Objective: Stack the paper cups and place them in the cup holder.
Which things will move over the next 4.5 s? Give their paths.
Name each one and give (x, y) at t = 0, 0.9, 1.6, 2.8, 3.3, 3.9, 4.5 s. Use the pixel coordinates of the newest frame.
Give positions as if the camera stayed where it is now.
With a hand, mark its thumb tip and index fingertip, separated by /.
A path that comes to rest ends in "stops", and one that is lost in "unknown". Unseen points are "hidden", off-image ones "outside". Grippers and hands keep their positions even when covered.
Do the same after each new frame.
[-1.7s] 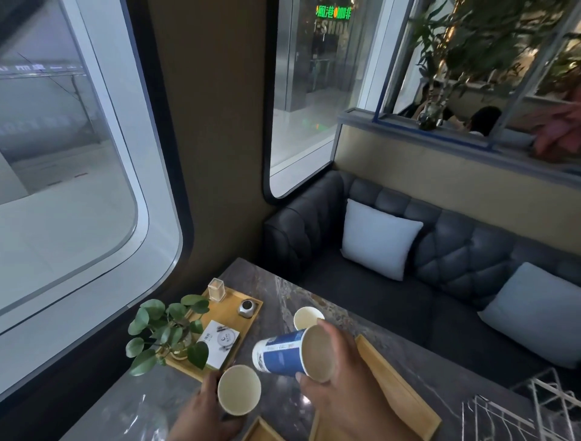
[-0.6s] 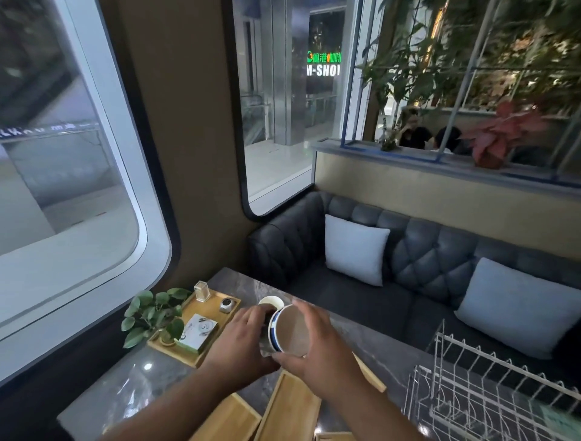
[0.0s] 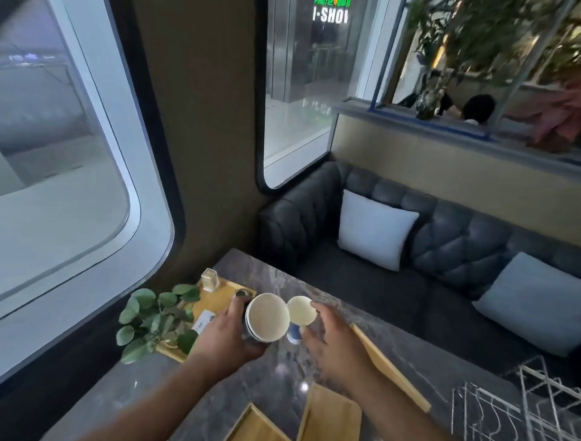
blue and white paper cup: (253, 326) (248, 324) (300, 307) (539, 376) outside outside outside
blue and white paper cup: (266, 318) (258, 314) (307, 300) (565, 375) outside outside outside
blue and white paper cup: (300, 317) (299, 288) (355, 301) outside outside outside outside
left hand: (270, 342)/(252, 298) (264, 330)/(245, 299) (326, 329)/(308, 289) outside/(578, 350) outside outside/(567, 411) outside/(562, 408)
right hand: (299, 326)/(309, 298) (296, 298)/(314, 265) (359, 326)/(381, 269) outside outside outside outside

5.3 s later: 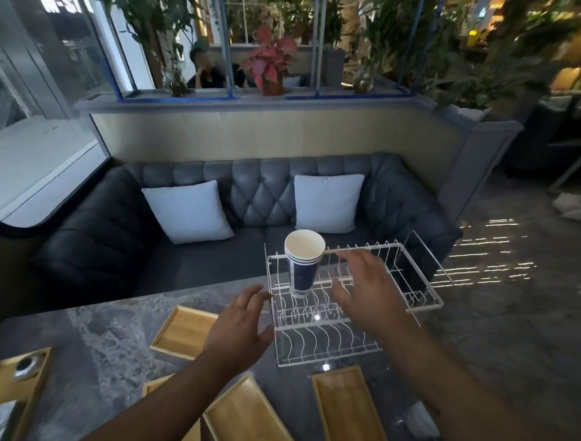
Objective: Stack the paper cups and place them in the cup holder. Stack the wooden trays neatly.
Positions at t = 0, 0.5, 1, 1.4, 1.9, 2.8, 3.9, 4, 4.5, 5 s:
rectangular wooden tray: (347, 406) (347, 406) (347, 406) outside outside outside (212, 429) (213, 428) (221, 427) (227, 427)
left hand: (275, 325)/(270, 298) (279, 380)/(276, 377) (340, 410)/(339, 397) (336, 415)/(338, 384) (330, 408)/(332, 384) (303, 404)/(298, 379) (221, 380)/(231, 371) (221, 383)/(231, 373) (226, 386)/(234, 379) (226, 390)/(231, 383)
right hand: (335, 283)/(340, 256) (366, 398)/(371, 411) outside outside outside outside outside outside outside outside

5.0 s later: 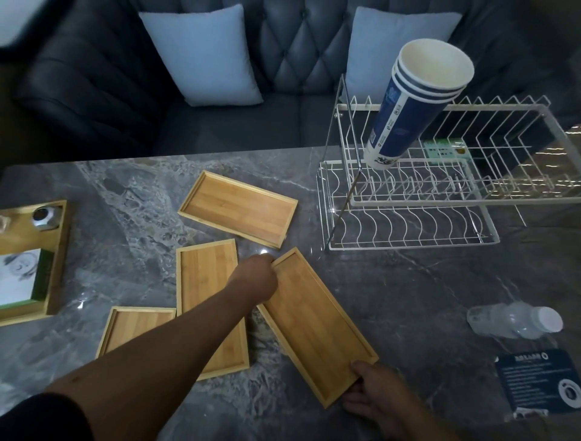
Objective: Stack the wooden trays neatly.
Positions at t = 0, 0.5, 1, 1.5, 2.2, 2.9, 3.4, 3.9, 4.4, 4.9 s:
rectangular wooden tray: (314, 326) (307, 319) (219, 313) (118, 373) (112, 396) (99, 365) (167, 308) (249, 289) (318, 309) (345, 316)
rectangular wooden tray: hidden (293, 349) hidden hidden hidden hidden (212, 337) (277, 334) (311, 317) (341, 301)
rectangular wooden tray: (134, 331) (134, 331) (134, 331) (134, 331) (133, 361) (132, 394) (216, 338) (278, 339) (314, 313) (345, 291)
left hand: (270, 266)/(274, 260) (255, 265)/(250, 266) (133, 323)/(145, 325) outside outside outside/(23, 432) (77, 328)/(82, 333) (189, 277)/(167, 268) (264, 303)/(249, 275) (289, 318)/(281, 284)
right hand: (353, 365)/(349, 373) (355, 342)/(352, 344) (275, 289)/(279, 285) (143, 297)/(153, 284) (126, 310)/(135, 293) (157, 293)/(154, 291) (239, 276)/(232, 272) (316, 295)/(304, 288) (377, 333)/(373, 328) (397, 343)/(406, 310)

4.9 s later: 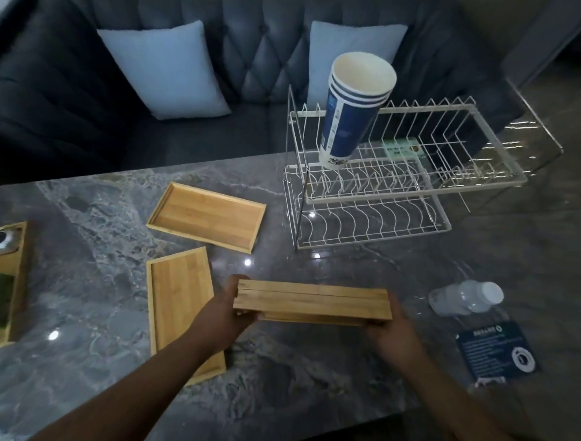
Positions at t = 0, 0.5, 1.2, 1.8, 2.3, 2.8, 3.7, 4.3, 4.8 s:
rectangular wooden tray: (313, 309) (313, 313) (313, 320) (303, 320) stops
rectangular wooden tray: (183, 311) (183, 311) (183, 311) (169, 320) (123, 321) (105, 323) (110, 319) (155, 302) (256, 310)
left hand: (260, 317)/(250, 285) (269, 300)/(255, 293) (272, 309)/(249, 303) (222, 322)/(215, 322) (155, 356)/(150, 348) (110, 372)/(74, 359) (60, 348)/(51, 341) (91, 301)/(87, 298) (199, 299)/(191, 304)
right hand: (364, 330)/(370, 298) (361, 310)/(363, 302) (355, 311)/(361, 310) (331, 300)/(332, 283) (231, 307)/(226, 282) (179, 303)/(173, 274) (166, 290)/(168, 283) (224, 264)/(228, 259) (325, 280)/(325, 273)

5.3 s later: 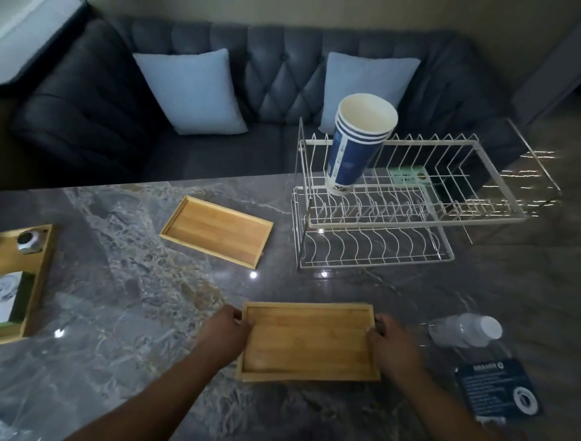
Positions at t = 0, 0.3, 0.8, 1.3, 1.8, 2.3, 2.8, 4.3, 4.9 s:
rectangular wooden tray: hidden hidden hidden hidden hidden (142, 307) (148, 320) hidden hidden
rectangular wooden tray: hidden hidden hidden hidden hidden (152, 294) (157, 308) hidden hidden
rectangular wooden tray: hidden hidden hidden hidden hidden (150, 283) (155, 297) hidden hidden
rectangular wooden tray: (309, 341) (307, 342) (306, 342) (263, 344) (201, 332) (182, 327) (185, 332) (189, 335) (191, 337)
left hand: (251, 313)/(243, 316) (250, 317)/(240, 321) (256, 318)/(252, 324) (219, 331)/(216, 336) (133, 326)/(144, 329) (97, 348)/(87, 312) (109, 353)/(88, 312) (122, 323)/(111, 318) (128, 325)/(117, 328)
right hand: (370, 325)/(370, 317) (370, 324)/(369, 318) (363, 326)/(363, 325) (315, 327)/(310, 327) (230, 314)/(237, 310) (206, 322)/(213, 281) (205, 327)/(216, 286) (200, 320)/(211, 315) (201, 321)/(217, 309)

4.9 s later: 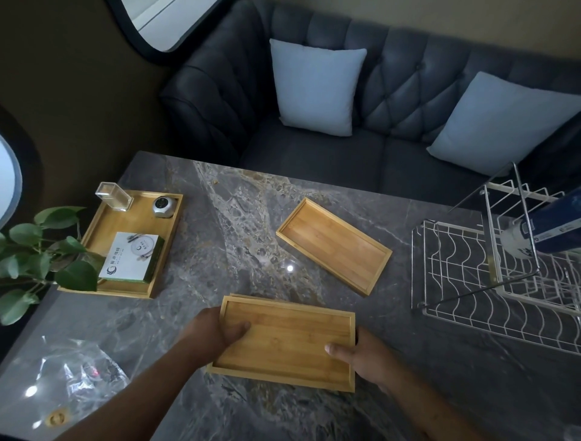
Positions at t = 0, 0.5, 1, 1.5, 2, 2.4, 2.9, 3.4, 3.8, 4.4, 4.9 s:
rectangular wooden tray: (284, 343) (280, 355) (280, 355) (280, 355) (280, 355) (280, 355) (280, 355) (280, 355) hidden hidden hidden
rectangular wooden tray: (334, 246) (334, 246) (334, 246) (335, 242) (322, 248) (306, 260) (294, 302) (286, 335) (284, 340) stops
left hand: (248, 321)/(231, 318) (243, 279)/(229, 268) (270, 260)/(263, 251) (290, 249)/(281, 225) (279, 230)/(269, 236) (253, 234)/(245, 246) (233, 274)/(225, 273) (223, 301)/(219, 297) (219, 307)/(215, 303) (224, 317)/(221, 316) (238, 315)/(225, 316)
right hand: (324, 344)/(331, 332) (350, 301)/(354, 309) (359, 292)/(362, 294) (362, 276)/(373, 264) (374, 274)/(373, 271) (365, 273)/(367, 270) (361, 305)/(365, 302) (355, 337)/(357, 338) (352, 341)/(354, 340) (344, 346)/(344, 348) (342, 347)/(343, 348)

